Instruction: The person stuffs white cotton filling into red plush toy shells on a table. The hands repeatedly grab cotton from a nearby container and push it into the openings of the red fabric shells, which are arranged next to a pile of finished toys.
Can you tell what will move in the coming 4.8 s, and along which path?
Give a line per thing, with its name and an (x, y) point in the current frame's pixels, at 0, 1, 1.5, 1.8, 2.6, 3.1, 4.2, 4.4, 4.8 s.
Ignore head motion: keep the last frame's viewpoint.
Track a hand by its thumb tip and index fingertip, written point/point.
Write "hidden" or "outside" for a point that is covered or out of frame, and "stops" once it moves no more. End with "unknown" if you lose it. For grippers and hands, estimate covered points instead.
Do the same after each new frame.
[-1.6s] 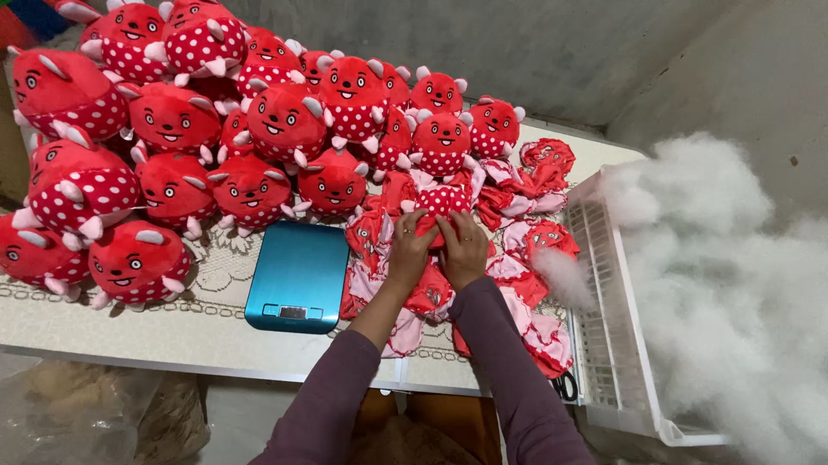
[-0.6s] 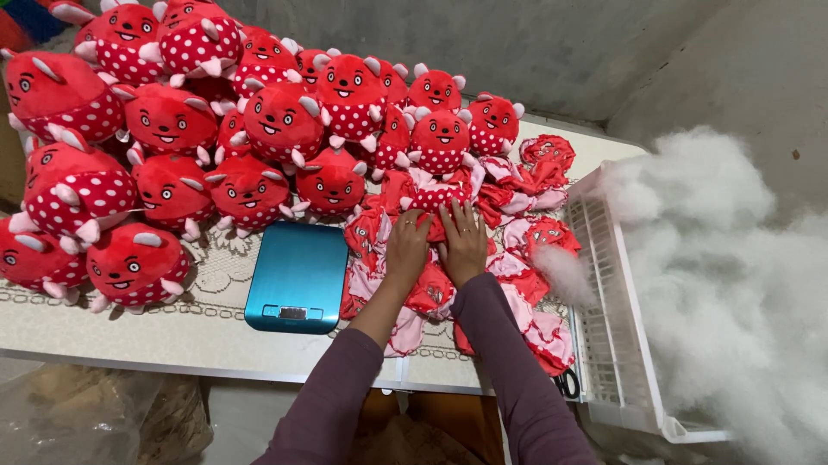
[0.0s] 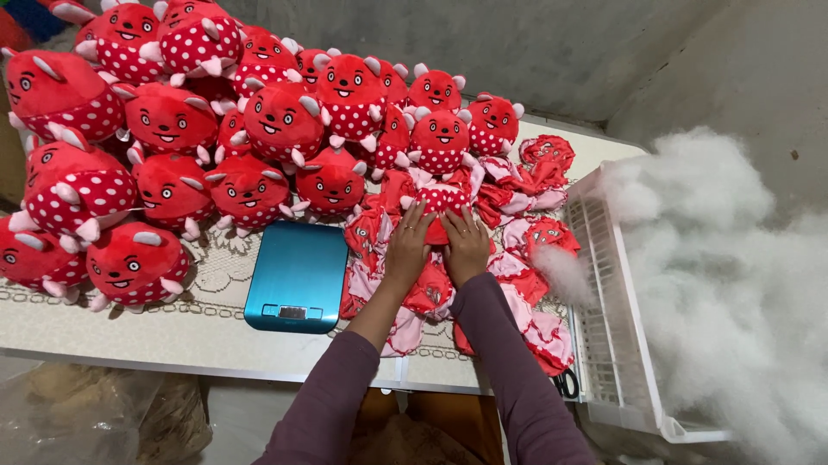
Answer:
small wad of white cotton filling: (563, 273) (563, 273) (563, 273) (563, 273) (563, 273) (547, 259) (543, 257) stops
left hand: (427, 239)/(435, 215) (425, 239)/(439, 208) (420, 238)/(434, 220) (423, 236)/(435, 216) (464, 223)/(469, 210) (530, 266)/(549, 237) (486, 234)/(487, 229) (483, 235)/(484, 231) (470, 236)/(473, 232)
right hand: (448, 239)/(439, 216) (453, 243)/(445, 207) (445, 239)/(436, 208) (449, 234)/(440, 208) (482, 242)/(478, 215) (546, 264)/(550, 249) (499, 231)/(496, 210) (498, 235)/(499, 231) (499, 245)/(504, 235)

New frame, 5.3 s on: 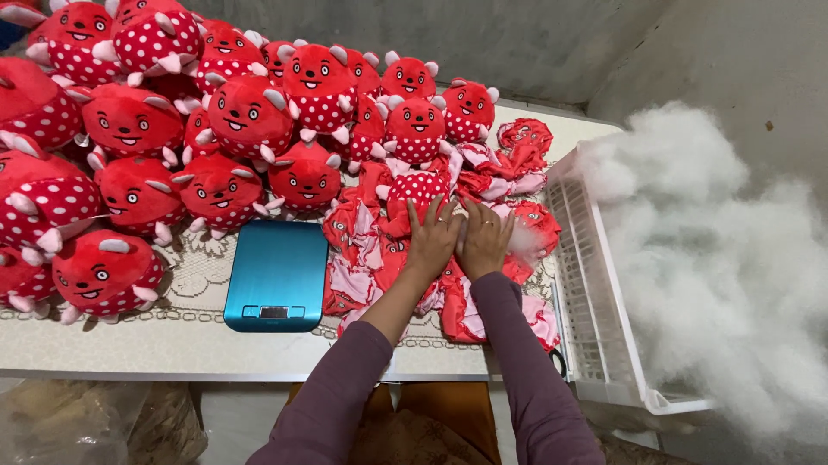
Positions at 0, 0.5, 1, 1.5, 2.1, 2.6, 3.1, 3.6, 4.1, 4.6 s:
small wad of white cotton filling: (516, 238) (517, 238) (510, 234) (512, 231) (501, 230) stops
left hand: (456, 227)/(460, 218) (450, 220)/(447, 219) (446, 225)/(444, 221) (430, 222)/(430, 196) (415, 225)/(410, 189) (408, 215)/(401, 209) (407, 219)/(399, 198) (403, 216)/(403, 193) (411, 220)/(412, 198) (396, 220)/(393, 185)
right hand: (465, 224)/(467, 199) (486, 225)/(482, 213) (445, 229)/(443, 206) (482, 221)/(486, 230) (415, 217)/(418, 206) (435, 211)/(442, 212) (411, 229)/(411, 223) (410, 232)/(407, 223) (420, 191)/(414, 175) (425, 200)/(423, 192)

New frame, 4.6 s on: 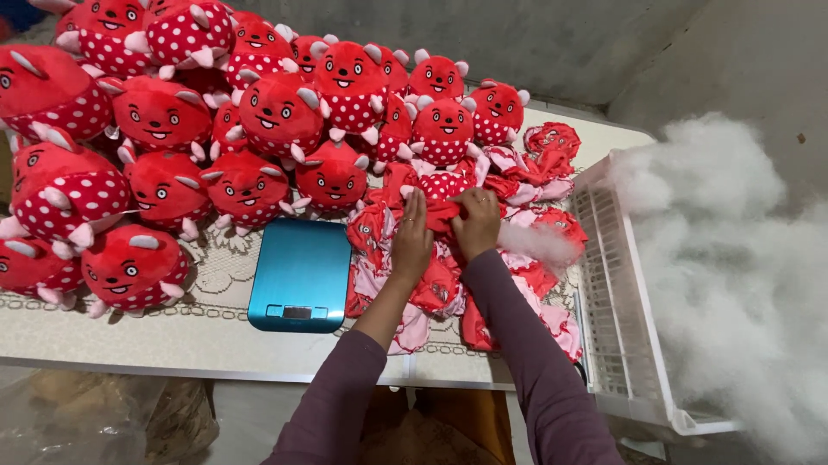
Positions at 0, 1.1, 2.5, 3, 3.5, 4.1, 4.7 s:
left hand: (423, 227)/(424, 192) (426, 235)/(431, 199) (430, 234)/(440, 202) (429, 226)/(436, 194) (434, 227)/(440, 199) (443, 241)/(450, 223) (436, 234)/(441, 220)
right hand: (453, 207)/(452, 199) (434, 206)/(439, 176) (444, 203)/(436, 172) (439, 233)/(447, 194) (445, 227)/(443, 211) (455, 223)/(449, 196) (452, 230)/(446, 209)

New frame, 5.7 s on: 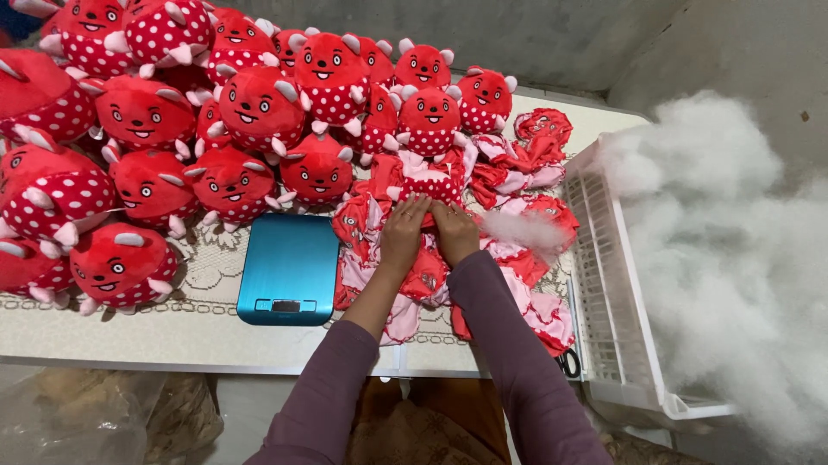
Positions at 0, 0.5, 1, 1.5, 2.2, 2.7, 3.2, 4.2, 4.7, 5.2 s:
small wad of white cotton filling: (523, 230) (543, 235) (530, 233) (527, 233) (529, 232) (525, 230) (517, 229) stops
left hand: (416, 217)/(431, 198) (436, 216)/(437, 197) (479, 222)/(488, 198) (471, 221)/(472, 217) (470, 221)/(464, 211) (469, 226)/(461, 214) (436, 205)/(435, 197) (413, 215)/(400, 182) (420, 215)/(414, 187) (415, 218)/(408, 184)
right hand: (438, 214)/(432, 208) (487, 228)/(495, 192) (490, 226)/(491, 206) (487, 219)/(490, 216) (474, 227)/(477, 195) (481, 221)/(482, 195) (449, 219)/(440, 194) (423, 229)/(422, 221) (439, 206)/(435, 182) (435, 216)/(435, 209)

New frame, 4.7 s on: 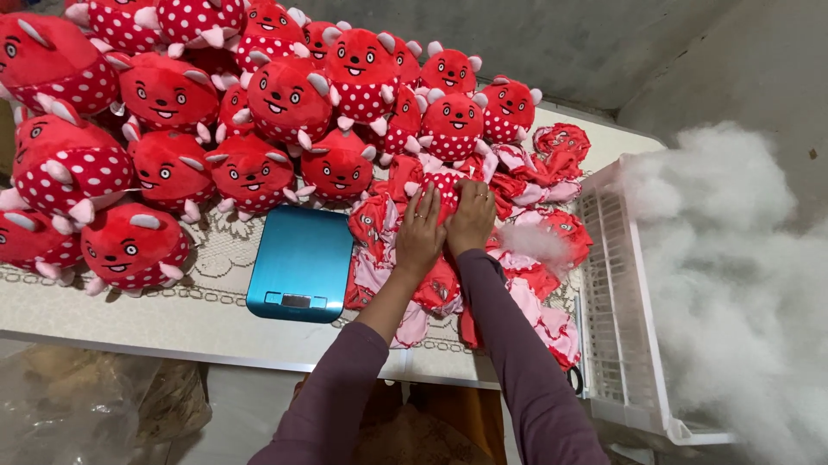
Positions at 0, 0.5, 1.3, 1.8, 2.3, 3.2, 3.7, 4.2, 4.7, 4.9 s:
left hand: (441, 220)/(439, 191) (436, 222)/(433, 188) (438, 223)/(442, 193) (441, 218)/(448, 191) (446, 230)/(447, 219) (441, 226)/(442, 211) (441, 226)/(443, 193) (438, 225)/(442, 199) (444, 230)/(451, 202) (445, 229)/(451, 201)
right hand: (460, 212)/(458, 188) (456, 222)/(457, 215) (447, 200)/(452, 160) (458, 214)/(458, 170) (453, 203)/(438, 173) (457, 204)/(434, 165) (446, 213)/(444, 173) (452, 205)/(439, 158) (457, 206)/(448, 166) (462, 210)/(452, 166)

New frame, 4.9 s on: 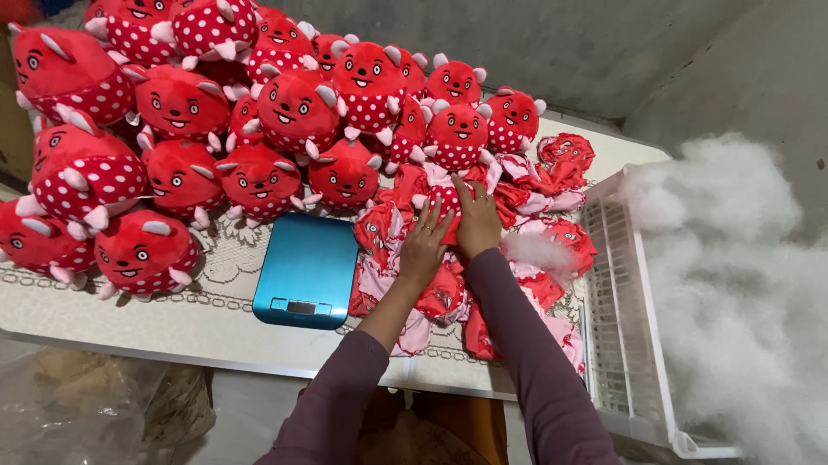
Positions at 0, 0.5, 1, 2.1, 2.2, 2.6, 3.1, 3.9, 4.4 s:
left hand: (448, 238)/(454, 211) (444, 237)/(451, 211) (435, 237)/(450, 207) (438, 236)/(452, 207) (438, 234)/(451, 206) (435, 229)/(438, 199) (436, 231)/(434, 204) (436, 236)/(441, 221) (431, 233)/(443, 210)
right hand: (465, 220)/(455, 176) (460, 211)/(445, 177) (463, 231)/(447, 179) (475, 221)/(467, 184) (474, 229)/(470, 185) (440, 239)/(454, 203) (449, 229)/(446, 209) (455, 232)/(450, 219) (443, 235)/(443, 228)

